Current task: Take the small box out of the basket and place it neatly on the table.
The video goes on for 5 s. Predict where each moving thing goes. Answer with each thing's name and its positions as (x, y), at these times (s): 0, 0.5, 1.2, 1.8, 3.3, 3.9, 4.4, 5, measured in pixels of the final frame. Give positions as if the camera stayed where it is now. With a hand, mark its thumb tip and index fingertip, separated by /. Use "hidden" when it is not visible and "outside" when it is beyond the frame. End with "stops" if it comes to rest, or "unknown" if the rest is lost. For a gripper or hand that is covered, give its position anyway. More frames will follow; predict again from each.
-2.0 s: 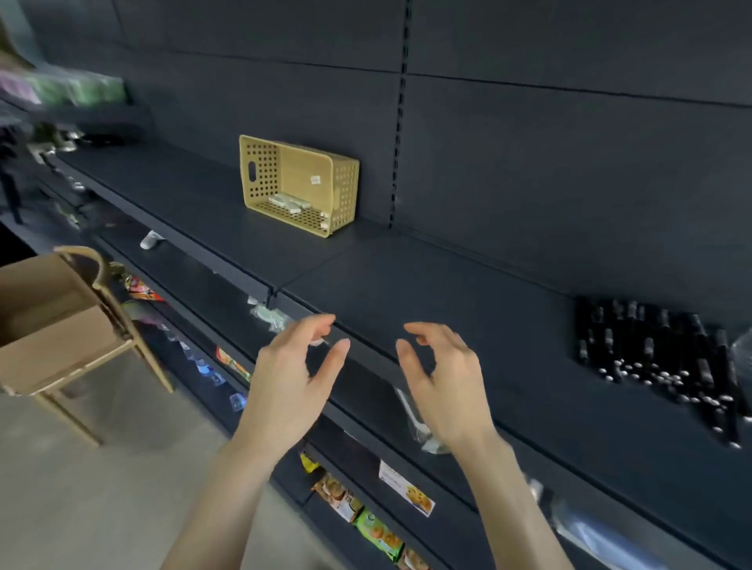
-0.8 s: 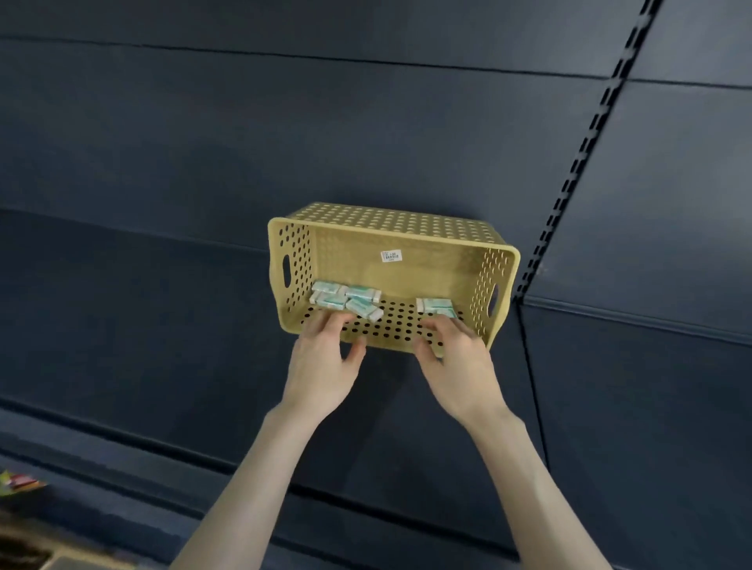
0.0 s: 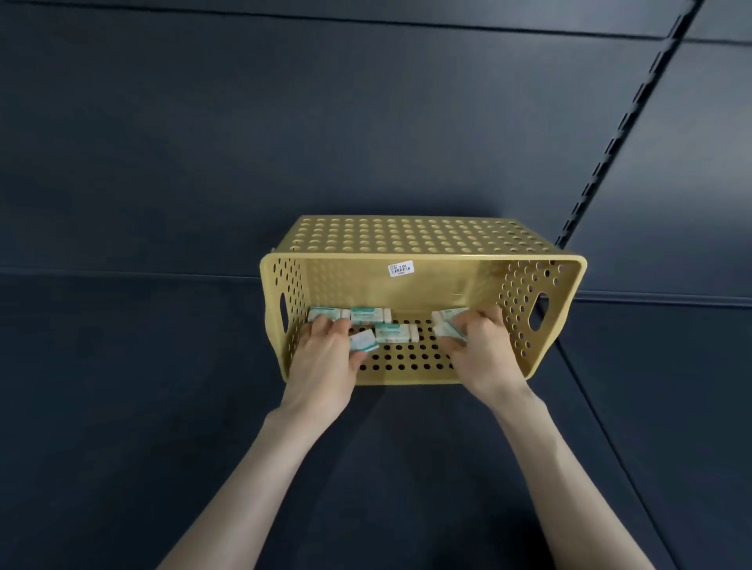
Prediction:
bunch of small white-teal boxes: (356, 331) (368, 324) (365, 333) (385, 324) (443, 342) outside outside outside
bunch of small white-teal boxes: (450, 323) (442, 326) (416, 333) (448, 326) (503, 362) outside hidden outside
left hand: (362, 341)/(351, 317) (365, 325)/(356, 311) (359, 333)/(366, 305) (384, 334)/(385, 310) (449, 345)/(454, 336) outside outside outside
right hand: (449, 337)/(451, 323) (434, 333)/(431, 310) (406, 341)/(398, 316) (441, 336)/(442, 307) (501, 349)/(492, 342) outside unknown

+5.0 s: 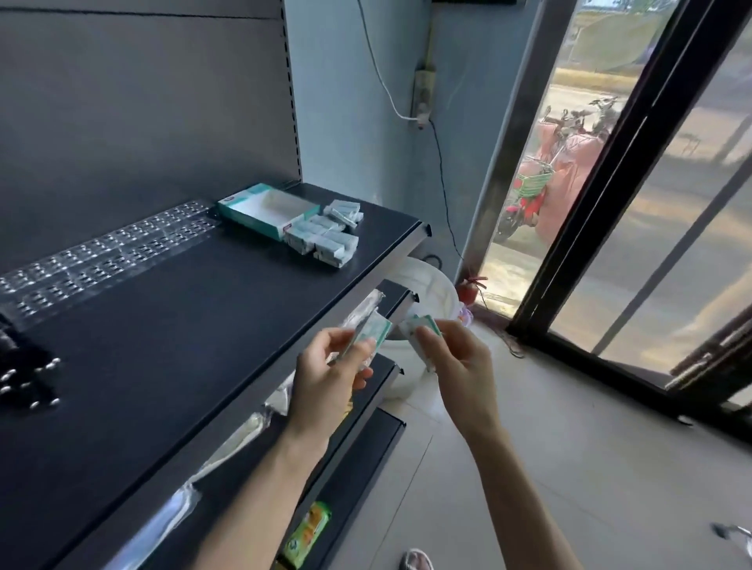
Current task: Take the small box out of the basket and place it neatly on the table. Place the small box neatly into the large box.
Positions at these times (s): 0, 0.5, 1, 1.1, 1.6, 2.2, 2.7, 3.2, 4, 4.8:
bunch of small white-teal boxes: (369, 335) (323, 258) (308, 259) (310, 263) (312, 262) (319, 265) stops
bunch of small white-teal boxes: (422, 334) (374, 241) (343, 237) (342, 239) (346, 242) (351, 244) (358, 245) stops
small white-teal box: hidden hidden hidden hidden hidden (360, 212) (332, 188) (283, 165) (269, 184) (253, 204)
small white-teal box: hidden hidden hidden hidden hidden (340, 231) (307, 200) (264, 180) (253, 183) (243, 199)
left hand: (368, 337)/(363, 330) (335, 248)/(329, 248) (322, 239)/(309, 245) (323, 242)/(313, 250) (328, 245)/(333, 264) (328, 241)/(333, 248) (293, 209)/(294, 206) (247, 177)/(255, 182) (257, 174)/(246, 193) (224, 198)/(231, 200)
right hand: (421, 325)/(412, 328) (377, 225)/(375, 230) (349, 221)/(359, 226) (350, 222)/(359, 227) (354, 219)/(355, 222) (357, 218)/(357, 212) (325, 193)/(322, 185) (275, 164)/(279, 167) (265, 190)/(250, 187) (258, 206)/(253, 204)

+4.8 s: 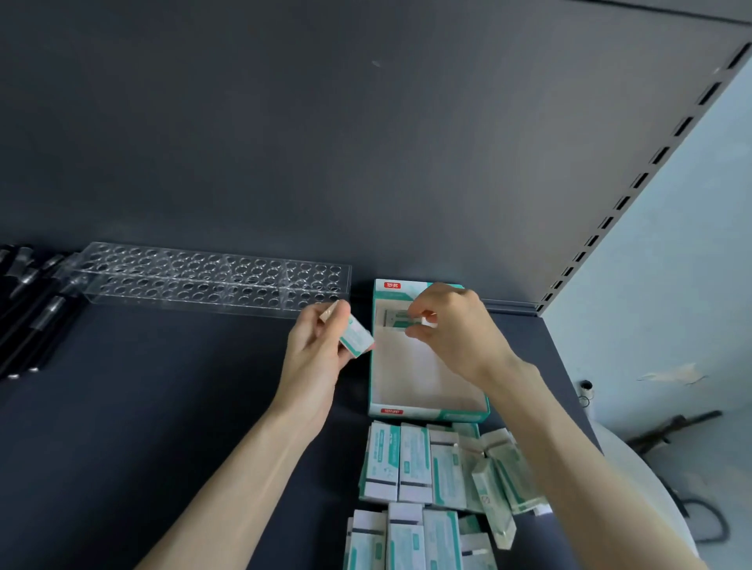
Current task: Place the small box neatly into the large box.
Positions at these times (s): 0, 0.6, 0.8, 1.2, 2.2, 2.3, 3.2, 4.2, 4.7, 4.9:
small white-teal box: (350, 331) (371, 335) (377, 334) (397, 324) (435, 322) stops
small white-teal box: (415, 460) (415, 460) (415, 460) (415, 460) (415, 460) (415, 460) (415, 460) (434, 370) (410, 329) (409, 332)
small white-teal box: (383, 458) (383, 458) (383, 458) (383, 458) (383, 458) (383, 458) (383, 458) (360, 376) (358, 323) (350, 326)
left hand: (345, 301)/(350, 312) (359, 312)/(362, 316) (363, 314)/(364, 314) (384, 324)/(383, 311) (384, 339)/(372, 308) (384, 338)/(372, 309) (393, 366)/(384, 366) (371, 355)/(379, 359) (393, 333)/(389, 324) (384, 332)/(381, 318)
right hand: (410, 324)/(409, 315) (421, 323)/(399, 316) (417, 324)/(398, 311) (410, 328)/(408, 319) (447, 320)/(446, 317) (449, 326)/(445, 326) (430, 388)/(429, 374) (438, 375)/(441, 349) (419, 343)/(425, 331) (414, 345)/(414, 325)

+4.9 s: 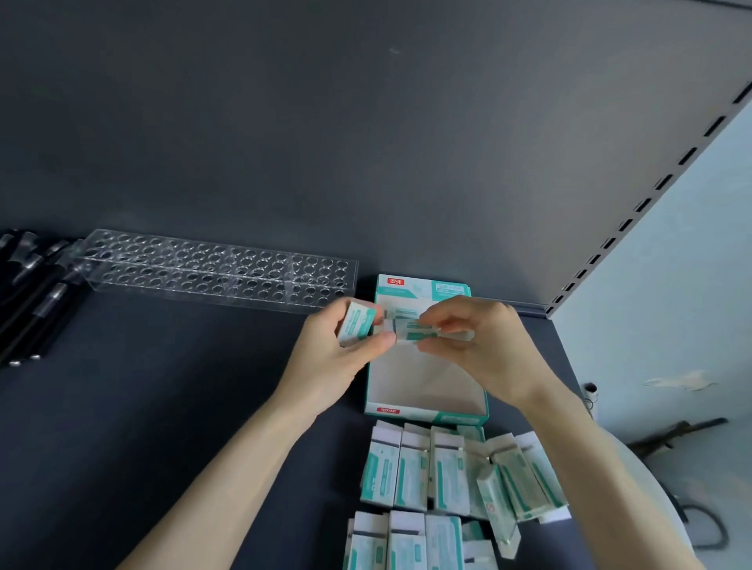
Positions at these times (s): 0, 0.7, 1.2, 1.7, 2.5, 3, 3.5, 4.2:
small white-teal box: (356, 323) (356, 334) (351, 330) (399, 329) (415, 350) (458, 339) (450, 339) (456, 350)
left hand: (390, 331)/(388, 316) (360, 319)/(374, 325) (358, 313)/(372, 317) (394, 337)/(391, 309) (403, 340)/(387, 336) (426, 400)/(391, 303) (431, 408)/(382, 306) (408, 401)/(387, 342)
right hand: (420, 345)/(421, 325) (410, 343)/(409, 335) (409, 339)/(403, 325) (426, 335)/(432, 319) (415, 367)/(422, 336) (465, 345)/(466, 319) (460, 345)/(451, 346) (441, 395)/(444, 388)

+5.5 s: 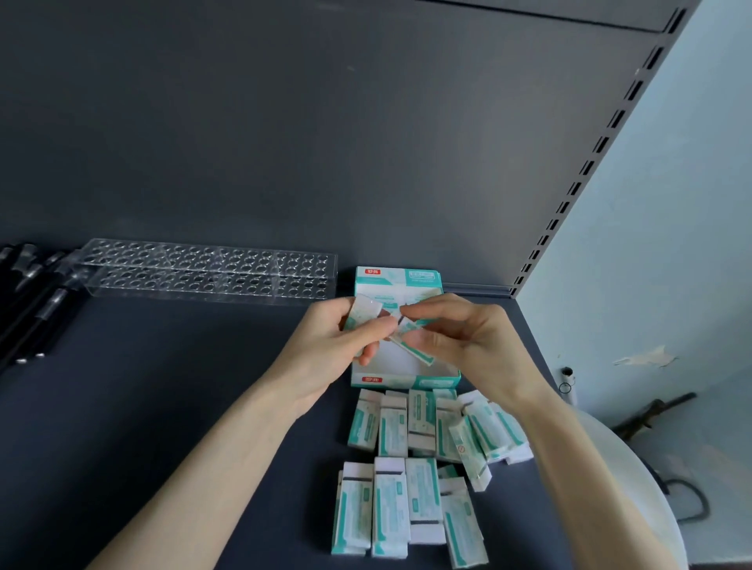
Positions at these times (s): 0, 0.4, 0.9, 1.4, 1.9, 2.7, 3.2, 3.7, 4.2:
small white-teal box: (414, 340) (391, 319) (390, 316) (382, 329) stops
small white-teal box: (362, 315) (338, 316) (334, 313) (335, 326) (337, 324) (392, 309) (397, 329) (428, 333) (425, 335)
left hand: (394, 318)/(394, 324) (369, 313)/(365, 323) (372, 318)/(365, 309) (339, 312)/(353, 308) (339, 312)/(356, 307) (376, 316)/(379, 287) (382, 323)/(382, 316) (400, 370)/(374, 296) (397, 370)/(365, 296)
right hand: (407, 339)/(399, 310) (404, 338)/(401, 310) (397, 333)/(395, 309) (392, 335)/(394, 326) (387, 336)/(382, 333) (402, 332)/(408, 316) (412, 338)/(413, 316) (438, 338)/(437, 323) (432, 341)/(431, 341)

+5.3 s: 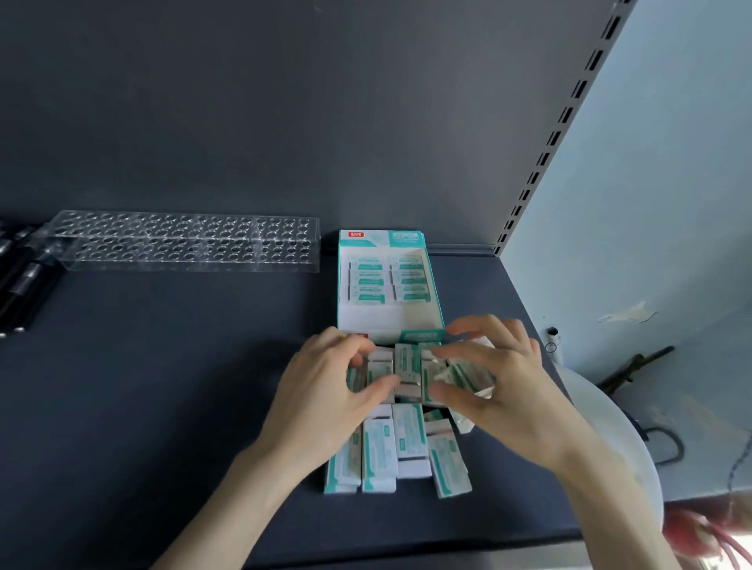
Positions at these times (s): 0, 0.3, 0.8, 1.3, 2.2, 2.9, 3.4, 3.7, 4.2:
small white-teal box: (452, 394) (453, 394) (425, 334) (383, 304) (367, 308) stops
small white-teal box: (378, 374) (380, 374) (362, 333) (317, 290) (319, 289) (366, 277) (408, 307) stops
left hand: (403, 370)/(383, 336) (404, 373)/(383, 340) (373, 314)/(376, 311) (361, 289)/(343, 281) (326, 265)/(326, 266) (360, 278)/(358, 268) (377, 323)/(353, 262) (377, 326)/(351, 265) (378, 325)/(347, 265)
right hand: (424, 389)/(423, 355) (427, 390)/(426, 377) (428, 307)/(441, 304) (388, 324)/(387, 283) (380, 314)/(374, 308) (388, 287)/(385, 285) (420, 311)/(417, 299) (418, 309)/(414, 299) (412, 309)/(410, 301)

